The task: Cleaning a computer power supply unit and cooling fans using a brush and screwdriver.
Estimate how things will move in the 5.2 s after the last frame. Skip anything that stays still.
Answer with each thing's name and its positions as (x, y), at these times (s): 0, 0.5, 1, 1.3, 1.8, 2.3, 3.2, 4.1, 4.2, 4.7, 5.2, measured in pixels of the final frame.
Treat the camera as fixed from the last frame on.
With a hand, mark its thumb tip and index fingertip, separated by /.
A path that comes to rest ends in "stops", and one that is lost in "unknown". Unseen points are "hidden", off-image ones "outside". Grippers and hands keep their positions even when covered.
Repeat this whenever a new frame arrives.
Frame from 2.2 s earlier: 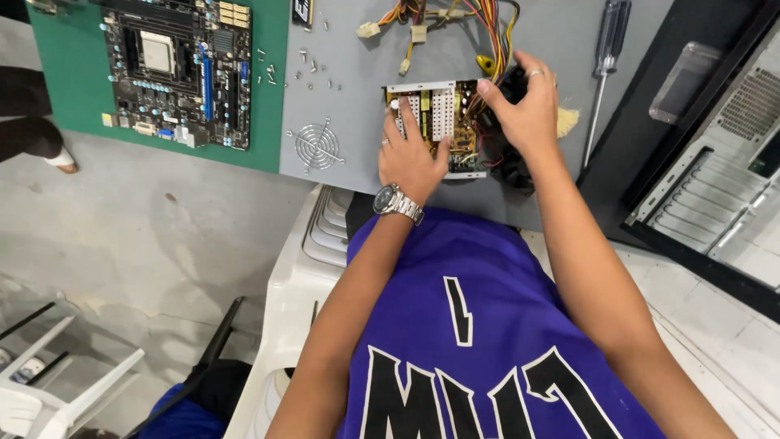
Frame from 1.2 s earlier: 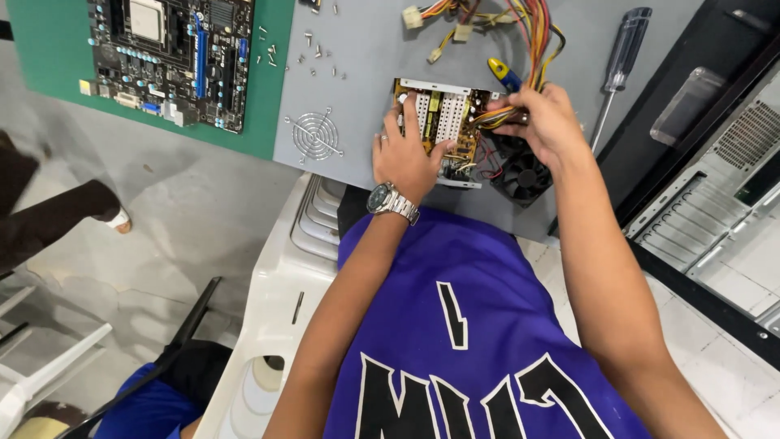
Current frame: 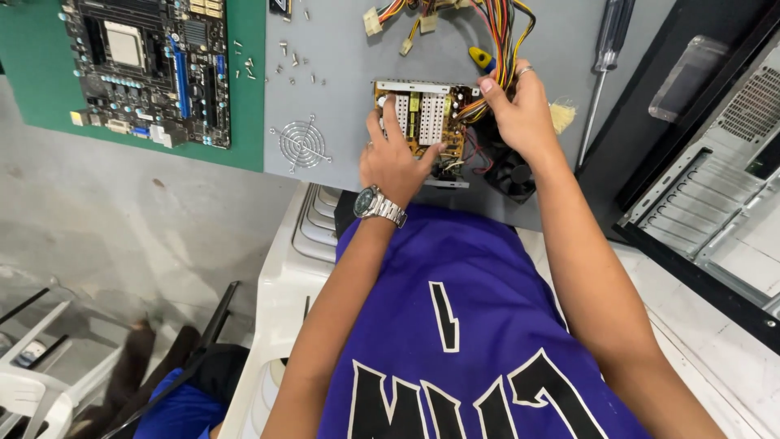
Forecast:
screwdriver with clear dark handle: (603, 68) (603, 68) (603, 68) (604, 71) (623, 68) (655, 104) (468, 177) (439, 177) (436, 194) (419, 143) (398, 112)
small silver screw: hidden hidden hidden hidden hidden hidden (355, 154) (339, 152) (339, 143) (336, 95) hidden
left hand: (445, 141)/(389, 98) (446, 139)/(389, 98) (447, 140)/(387, 97) (445, 145)/(389, 101) (380, 125)/(371, 111) (293, 115)/(294, 108) (337, 145)/(347, 133) (331, 158)/(340, 144) (326, 160)/(335, 144) (348, 177)/(353, 148) (341, 177)/(348, 157)
right hand: (483, 78)/(489, 80) (488, 77)/(493, 77) (484, 79)/(488, 66) (592, 76)/(616, 62) (611, 94)/(608, 89) (615, 105)/(642, 103) (418, 169)/(449, 167) (391, 167)/(418, 163) (382, 173)/(407, 172) (385, 113)/(388, 118) (368, 88)/(366, 93)

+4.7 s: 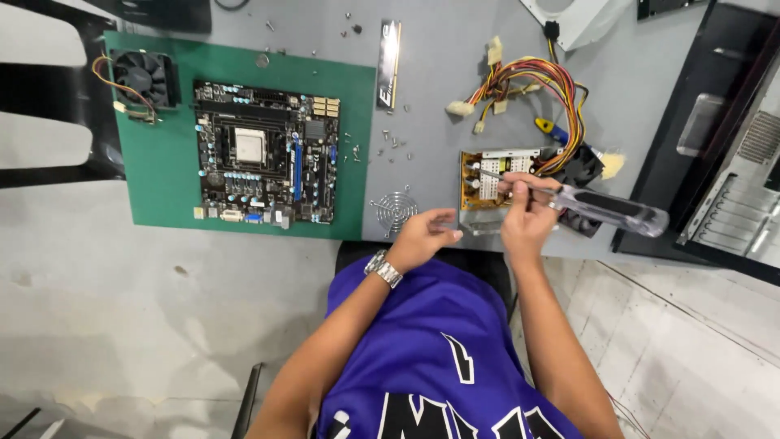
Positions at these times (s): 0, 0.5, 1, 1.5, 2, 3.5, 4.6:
screwdriver with clear dark handle: (570, 198) (538, 176) (537, 178) (526, 163) (542, 156) (543, 159) (513, 157)
left hand: (463, 234)/(456, 209) (462, 235)/(461, 217) (451, 239)/(451, 221) (457, 208)/(450, 186) (560, 187)/(568, 133) (553, 158)/(576, 152) (374, 113)/(378, 100)
right hand: (522, 178)/(524, 181) (499, 160)/(492, 164) (498, 162)/(500, 163) (489, 156)/(497, 155) (492, 154)/(501, 156) (520, 199)/(531, 209) (481, 151)/(486, 142)

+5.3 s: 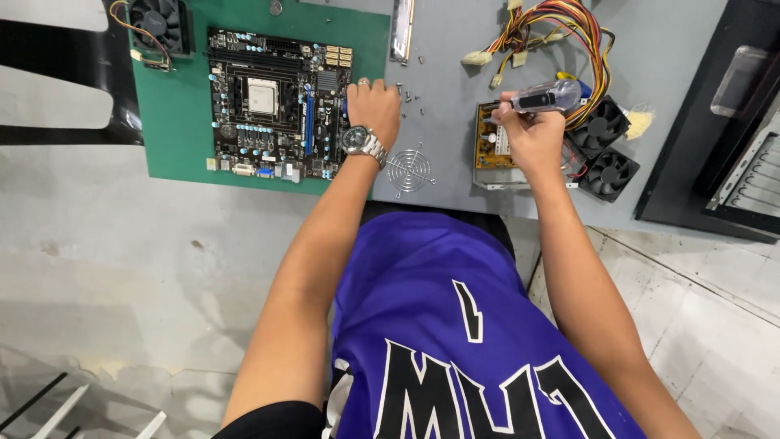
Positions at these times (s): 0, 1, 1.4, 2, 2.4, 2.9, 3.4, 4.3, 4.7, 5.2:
screwdriver with clear dark handle: (534, 100) (537, 93) (531, 90) (536, 94) (539, 109) (585, 240) (647, 231) (676, 222) (667, 195) (555, 153)
small silver screw: hidden hidden hidden hidden hidden hidden (494, 207) (514, 200) (527, 187) hidden
left hand: (388, 103)/(389, 105) (418, 146)/(417, 153) (413, 144)/(416, 155) (411, 146)/(412, 139) (415, 150)/(428, 164) (448, 174)/(449, 176) (487, 205)/(492, 199) (512, 202)/(513, 194) (511, 190)/(496, 161) (525, 136)/(526, 130)
right hand: (505, 101)/(503, 100) (500, 92)/(502, 90) (504, 102)/(500, 94) (507, 103)/(504, 97) (504, 109)/(503, 108) (532, 213)/(539, 213) (589, 217)/(597, 219) (615, 209)/(626, 209) (601, 187)/(609, 186) (521, 160)/(519, 157)

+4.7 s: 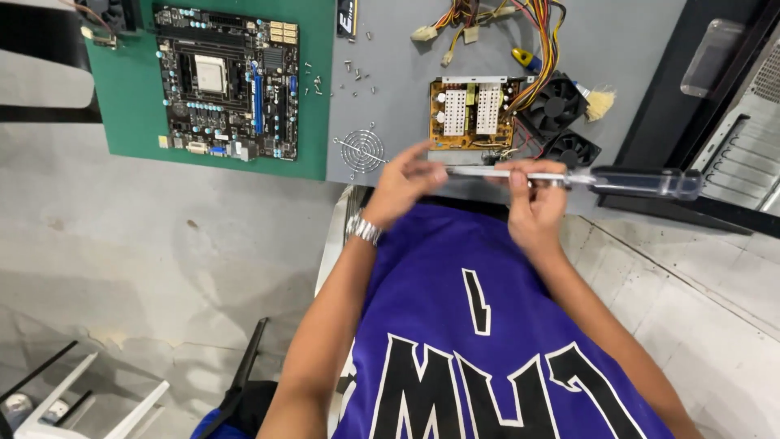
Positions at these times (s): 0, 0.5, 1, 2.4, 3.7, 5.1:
screwdriver with clear dark handle: (580, 179) (489, 135) (477, 143) (429, 153) (465, 130) (459, 175)
left hand: (441, 173)/(432, 143) (437, 116)/(444, 110) (471, 147)/(470, 119) (471, 168)/(442, 144) (478, 161)/(479, 124) (371, 70)/(364, 67)
right hand: (517, 170)/(526, 169) (456, 142)/(453, 139) (447, 146)/(450, 137) (436, 162)/(430, 132) (497, 140)/(497, 122) (427, 167)/(427, 163)

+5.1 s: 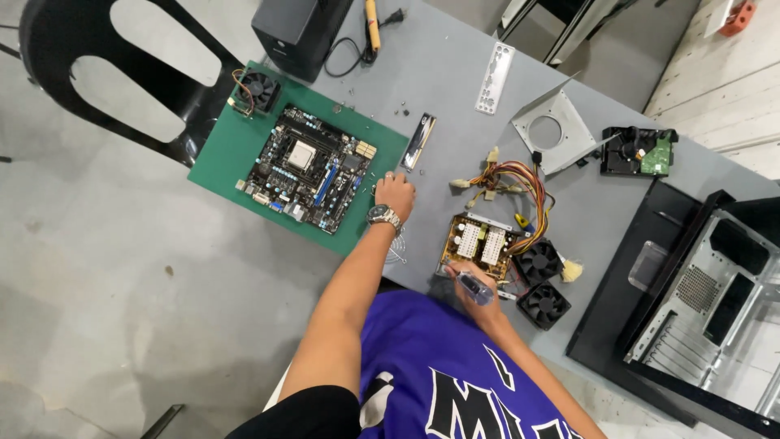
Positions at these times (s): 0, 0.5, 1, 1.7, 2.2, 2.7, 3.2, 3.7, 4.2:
screwdriver with clear dark handle: (469, 284) (523, 312) (583, 346) (608, 369) (601, 314) (562, 286) (557, 283) (571, 291) (649, 335)
small silver screw: hidden hidden (462, 284) (492, 317) (530, 292) hidden hidden hidden (524, 294)
left hand: (413, 196)/(408, 192) (421, 227)/(425, 227) (456, 281)/(462, 275) (485, 314)/(491, 309) (514, 315)/(507, 292) (505, 318)/(509, 292) (501, 319)/(508, 291) (502, 318)/(506, 289) (516, 297)/(515, 287)
right hand: (445, 271)/(447, 268) (481, 285)/(477, 280) (530, 326)/(526, 321) (556, 352)/(553, 343) (564, 301)/(562, 300) (528, 284)/(530, 281) (526, 285)/(527, 284) (537, 290)/(536, 286) (596, 319)/(591, 317)

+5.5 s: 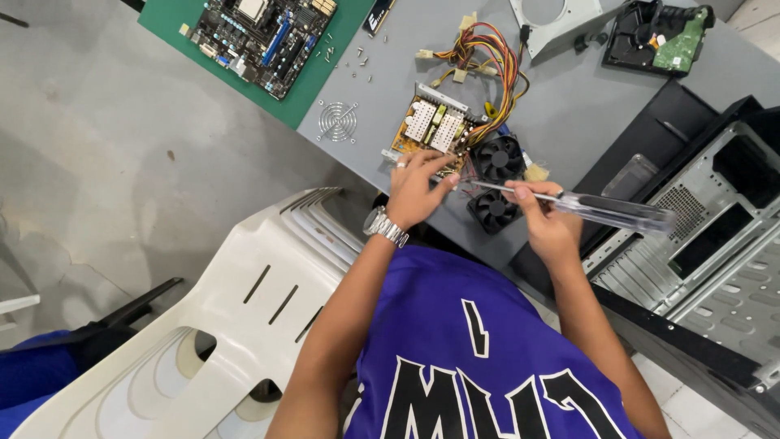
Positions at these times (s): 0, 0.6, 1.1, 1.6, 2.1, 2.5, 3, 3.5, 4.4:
screwdriver with clear dark handle: (567, 201) (510, 175) (492, 175) (487, 150) (478, 148) (488, 157) (495, 168) (489, 165) (495, 187)
left hand: (459, 180)/(458, 159) (455, 189)/(450, 171) (455, 189)/(454, 166) (498, 163)/(496, 131) (493, 161)/(494, 134) (488, 160)/(501, 149) (489, 158)/(509, 163) (505, 178)/(509, 165) (500, 188)/(509, 175)
right hand: (514, 187)/(517, 187) (476, 170)/(479, 172) (465, 170)/(468, 170) (458, 178)/(464, 174) (464, 176)/(466, 169) (477, 169)/(486, 176) (469, 185)/(470, 169) (476, 175)/(486, 161) (473, 197)/(481, 182)

